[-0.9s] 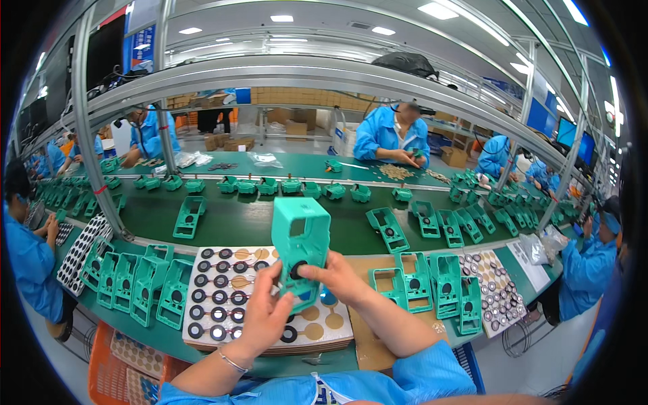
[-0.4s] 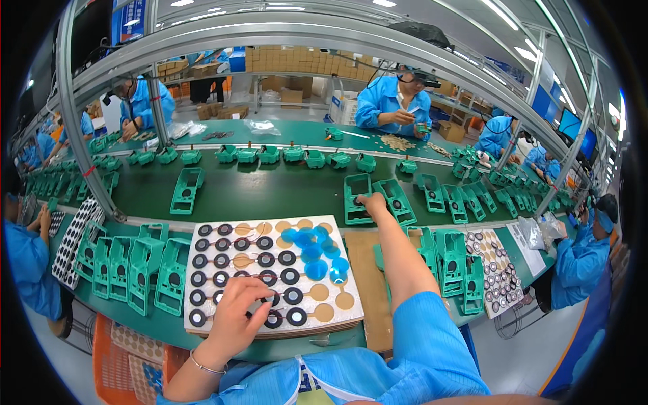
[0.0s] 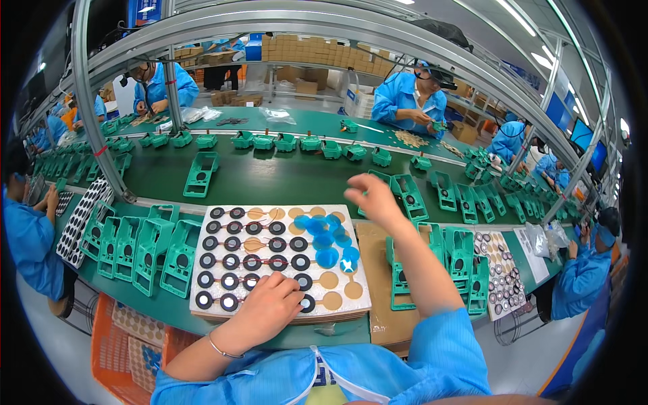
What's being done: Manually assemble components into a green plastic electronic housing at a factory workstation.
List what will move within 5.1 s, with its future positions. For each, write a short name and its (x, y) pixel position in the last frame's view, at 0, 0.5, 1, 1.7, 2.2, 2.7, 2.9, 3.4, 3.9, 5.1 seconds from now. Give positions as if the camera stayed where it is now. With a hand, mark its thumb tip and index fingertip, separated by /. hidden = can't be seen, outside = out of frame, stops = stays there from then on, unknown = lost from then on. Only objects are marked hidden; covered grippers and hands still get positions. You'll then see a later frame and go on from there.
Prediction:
green plastic housing: (201, 174) (201, 174) (201, 174) (201, 174) (201, 174) (201, 174) (201, 174) (201, 174) (201, 174) (331, 229)
round black speaker with wire: (306, 303) (311, 290) (316, 276) (305, 265) (313, 264) (319, 263) (332, 247) (365, 210) (366, 201) (328, 241)
round blue protective film: hidden hidden hidden hidden hidden hidden (322, 261) (330, 257) (330, 239) hidden
left hand: (297, 309)/(301, 298) (266, 299)/(267, 289) (266, 285)/(266, 266) (289, 269)/(299, 262) (296, 269)/(301, 267) (303, 268)/(304, 268) (305, 267)/(305, 270) (312, 254)/(310, 251) (212, 167)/(210, 171) (299, 244)/(301, 236)
right hand: (350, 198)/(353, 189) (297, 302)/(296, 296) (307, 276)/(307, 273) (309, 280)/(302, 252) (318, 277)/(308, 254) (322, 276)/(310, 256) (336, 255)/(327, 232) (361, 224)/(360, 196) (362, 215)/(359, 194) (326, 255)/(323, 240)

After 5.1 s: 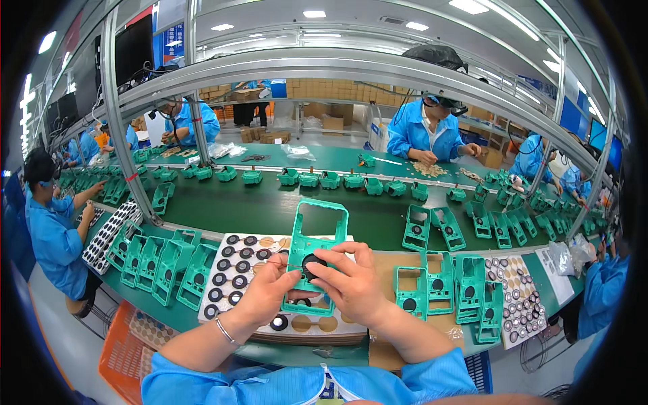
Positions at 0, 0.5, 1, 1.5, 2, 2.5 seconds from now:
green plastic housing: (315, 253) (313, 253) (308, 247) (330, 233) (377, 226) (372, 227)
round black speaker with wire: (314, 264) (309, 269) (304, 264) (326, 237) (377, 224) (372, 229)
left hand: (296, 269)/(300, 262) (301, 282)/(300, 267) (298, 282)/(295, 266) (281, 277)/(279, 258) (250, 294)/(254, 289) (262, 292)/(266, 291)
right hand: (320, 280)/(315, 265) (318, 282)/(309, 268) (323, 273)/(333, 249) (334, 234)/(330, 230) (373, 219)/(381, 215) (297, 274)/(296, 270)

